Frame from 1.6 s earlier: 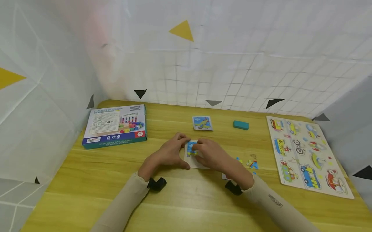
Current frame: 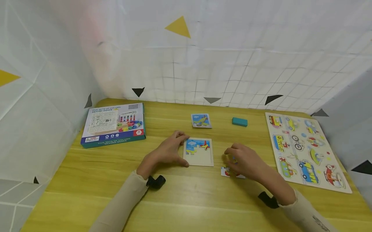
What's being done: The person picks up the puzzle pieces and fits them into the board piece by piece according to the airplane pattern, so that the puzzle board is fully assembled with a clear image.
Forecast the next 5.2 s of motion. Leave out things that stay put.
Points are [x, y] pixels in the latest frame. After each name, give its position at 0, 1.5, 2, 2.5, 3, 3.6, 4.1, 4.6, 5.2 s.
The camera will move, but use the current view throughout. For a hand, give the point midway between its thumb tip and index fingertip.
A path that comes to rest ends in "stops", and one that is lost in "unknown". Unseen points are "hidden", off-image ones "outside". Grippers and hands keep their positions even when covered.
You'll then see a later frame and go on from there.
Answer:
right hand: [229, 160] [238, 163] [239, 164] [238, 163] [238, 163] [238, 164] [238, 163] [236, 162] [236, 160]

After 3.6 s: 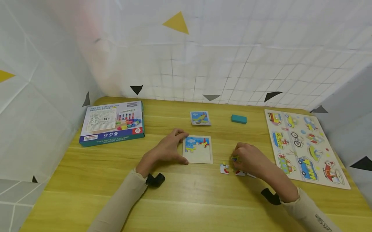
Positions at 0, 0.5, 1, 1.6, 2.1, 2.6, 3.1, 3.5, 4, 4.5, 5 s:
yellow airplane body puzzle piece: [235, 159] [236, 158] [236, 156] [235, 155] [235, 153] [230, 151] [218, 150] [213, 149] [206, 149] [200, 148] [197, 149]
right hand: [237, 162] [237, 161] [236, 159] [235, 157] [236, 157] [230, 153] [220, 152] [214, 152] [207, 151] [202, 151] [199, 151]

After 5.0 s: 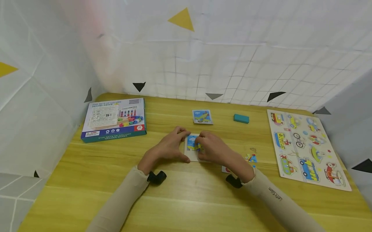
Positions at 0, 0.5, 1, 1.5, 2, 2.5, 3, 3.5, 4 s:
right hand: [201, 150] [200, 150] [200, 150] [200, 151] [207, 149] [217, 152] [232, 152] [243, 154] [252, 156]

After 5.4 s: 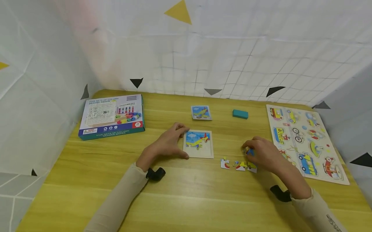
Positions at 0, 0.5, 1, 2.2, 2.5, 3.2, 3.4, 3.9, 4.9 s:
blue airplane wing puzzle piece: [250, 152] [249, 152] [247, 150] [223, 147] [217, 147] [208, 145] stops
right hand: [249, 153] [248, 153] [245, 152] [222, 148] [217, 147] [208, 147] [207, 146] stops

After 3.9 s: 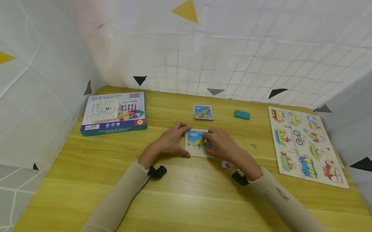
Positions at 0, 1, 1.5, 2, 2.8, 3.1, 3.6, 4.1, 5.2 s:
white and red corner puzzle piece: [226, 164] [226, 164] [226, 164] [226, 164] [226, 164] [226, 162] [225, 161] [225, 161] [206, 152]
right hand: [208, 146] [207, 145] [208, 145] [211, 143] [227, 156] [226, 163] [225, 163] [225, 163] [206, 153]

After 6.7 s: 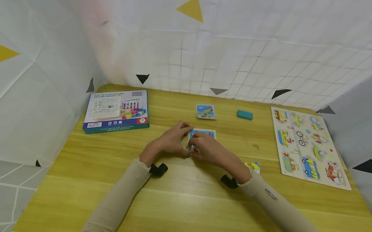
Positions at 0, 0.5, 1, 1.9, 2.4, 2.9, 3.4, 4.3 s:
right hand: [193, 152] [195, 150] [195, 150] [195, 149] [208, 148] [221, 152] [230, 155] [242, 166]

